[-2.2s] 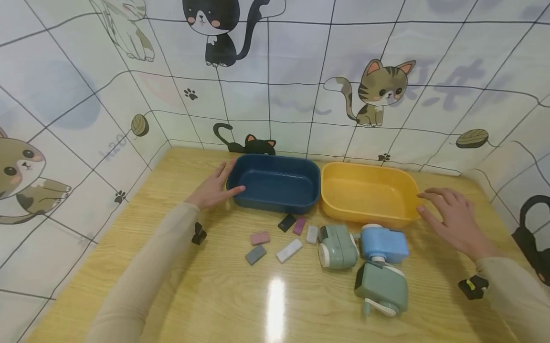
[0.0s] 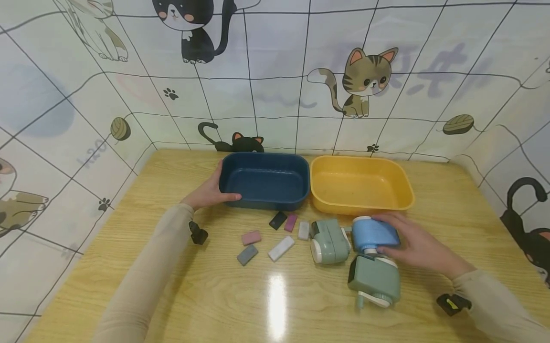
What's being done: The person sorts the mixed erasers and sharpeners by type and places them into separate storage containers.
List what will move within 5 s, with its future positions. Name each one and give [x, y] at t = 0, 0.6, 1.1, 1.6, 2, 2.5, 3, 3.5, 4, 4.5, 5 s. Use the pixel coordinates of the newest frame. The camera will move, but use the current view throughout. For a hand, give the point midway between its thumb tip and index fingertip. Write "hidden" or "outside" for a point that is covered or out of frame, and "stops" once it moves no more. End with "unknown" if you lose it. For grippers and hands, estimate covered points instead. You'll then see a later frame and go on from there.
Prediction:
light blue pencil sharpener: [375, 234] [375, 234] [375, 233] [385, 230] [386, 226] [385, 218] [384, 208] [379, 196] [375, 185] [372, 175] [368, 171]
right hand: [378, 234] [380, 233] [383, 232] [393, 228] [396, 224] [395, 217] [394, 207] [390, 195] [386, 183] [383, 175] [378, 169]

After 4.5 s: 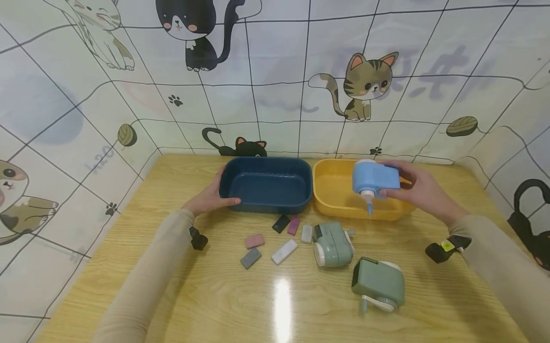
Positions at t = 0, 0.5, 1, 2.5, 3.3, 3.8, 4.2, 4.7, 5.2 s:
light blue pencil sharpener: [375, 178] [371, 173] [364, 165] [344, 173] [335, 177] stops
right hand: [385, 177] [380, 171] [373, 163] [352, 169] [341, 174] [340, 177] [340, 178] [341, 178] [348, 177]

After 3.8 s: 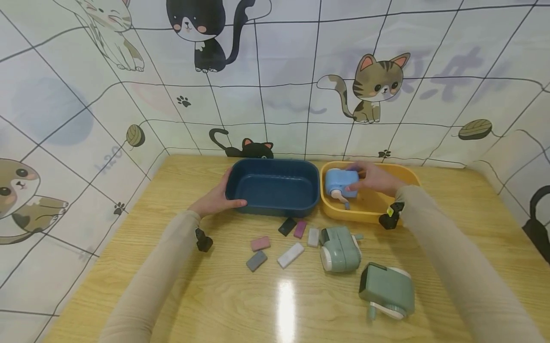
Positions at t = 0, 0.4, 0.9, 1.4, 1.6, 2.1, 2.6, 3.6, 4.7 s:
right hand: [348, 180] [348, 180] [349, 181] [356, 180] [363, 181] [367, 193] [370, 206] [359, 225] [345, 241]

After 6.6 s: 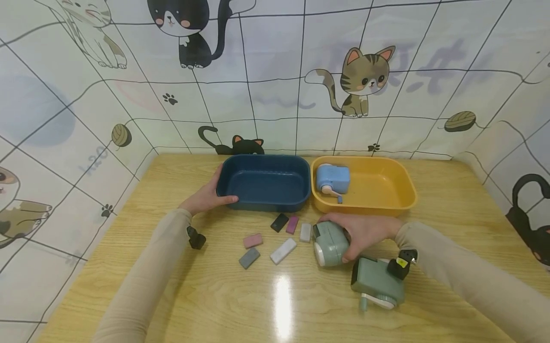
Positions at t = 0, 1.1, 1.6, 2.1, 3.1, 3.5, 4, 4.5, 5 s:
small green pencil sharpener: [332, 243] [333, 233] [339, 228] [347, 217] [359, 203] [365, 196] [371, 189] [375, 184] [372, 180]
right hand: [334, 243] [334, 232] [341, 225] [350, 216] [363, 202] [369, 194] [376, 186] [380, 179] [375, 176]

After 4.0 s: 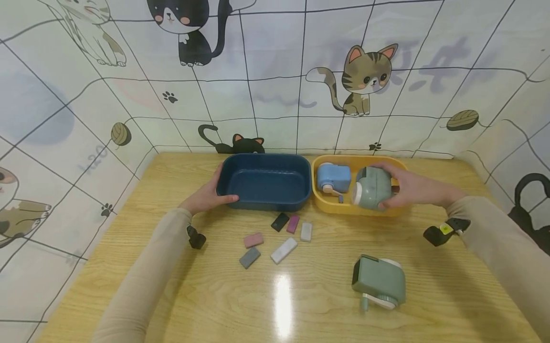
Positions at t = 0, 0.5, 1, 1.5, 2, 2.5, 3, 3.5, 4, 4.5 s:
small green pencil sharpener: [373, 189] [377, 183] [374, 180] [370, 179] stops
right hand: [378, 186] [382, 179] [377, 175] [372, 175] [368, 177] [368, 175] [378, 172] [381, 185] [372, 197] [370, 207]

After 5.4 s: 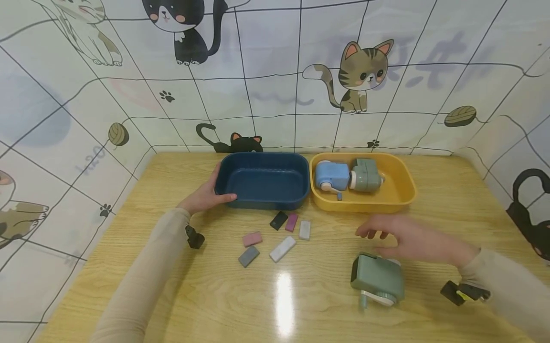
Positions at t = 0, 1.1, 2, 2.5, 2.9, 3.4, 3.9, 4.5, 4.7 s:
large green pencil sharpener: [377, 277] [378, 277] [377, 254] [375, 252] [375, 249] [374, 244] [376, 238] [377, 222] [382, 208]
right hand: [369, 245] [377, 288] [372, 263] [376, 257] [376, 250] [375, 243] [377, 236] [380, 220] [384, 207]

